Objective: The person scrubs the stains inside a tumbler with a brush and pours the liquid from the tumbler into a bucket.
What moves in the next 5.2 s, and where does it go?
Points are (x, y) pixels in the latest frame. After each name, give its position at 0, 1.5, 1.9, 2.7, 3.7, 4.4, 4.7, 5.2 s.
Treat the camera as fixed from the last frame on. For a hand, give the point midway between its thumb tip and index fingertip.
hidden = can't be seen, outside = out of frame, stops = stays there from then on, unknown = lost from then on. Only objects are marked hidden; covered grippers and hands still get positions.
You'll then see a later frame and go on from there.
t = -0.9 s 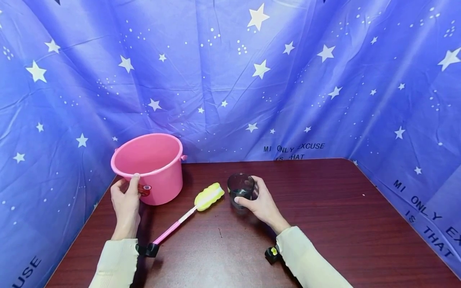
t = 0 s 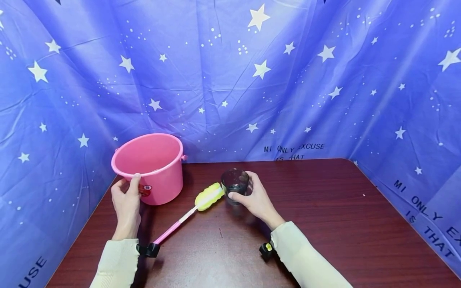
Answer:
dark translucent glass tumbler: (235, 186) (223, 172) (220, 167) (212, 161) (202, 153) (194, 149) (191, 147) (188, 144)
right hand: (243, 184) (229, 172) (226, 167) (218, 161) (207, 153) (200, 149) (196, 145) (194, 142)

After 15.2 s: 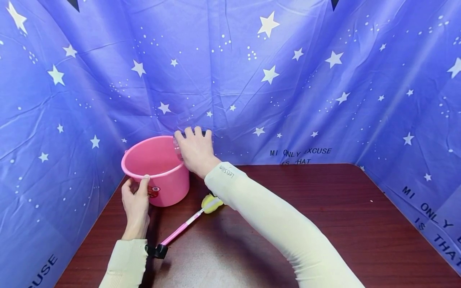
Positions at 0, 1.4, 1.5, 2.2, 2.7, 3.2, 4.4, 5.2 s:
dark translucent glass tumbler: (184, 145) (185, 146) (185, 147) (189, 148) (190, 147) (193, 146) (202, 152) (208, 160)
right hand: (187, 144) (188, 147) (188, 147) (190, 148) (192, 146) (196, 148) (208, 152) (216, 161)

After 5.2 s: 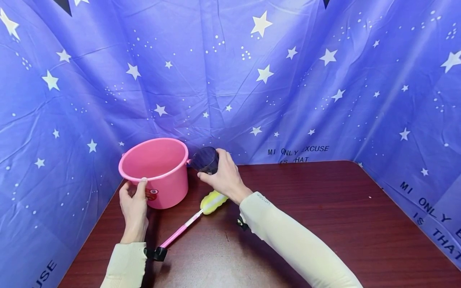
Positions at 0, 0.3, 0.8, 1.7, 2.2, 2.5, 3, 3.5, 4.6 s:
dark translucent glass tumbler: (205, 161) (210, 161) (215, 160) (227, 161) (231, 163) (233, 164) (238, 167) (242, 171) (248, 181)
right hand: (213, 161) (216, 161) (221, 161) (233, 161) (237, 164) (240, 165) (244, 168) (248, 170) (255, 178)

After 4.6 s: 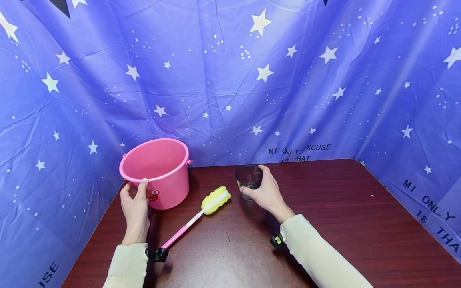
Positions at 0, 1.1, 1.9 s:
dark translucent glass tumbler: (249, 181) (250, 190) (250, 193)
right hand: (256, 177) (257, 185) (257, 189)

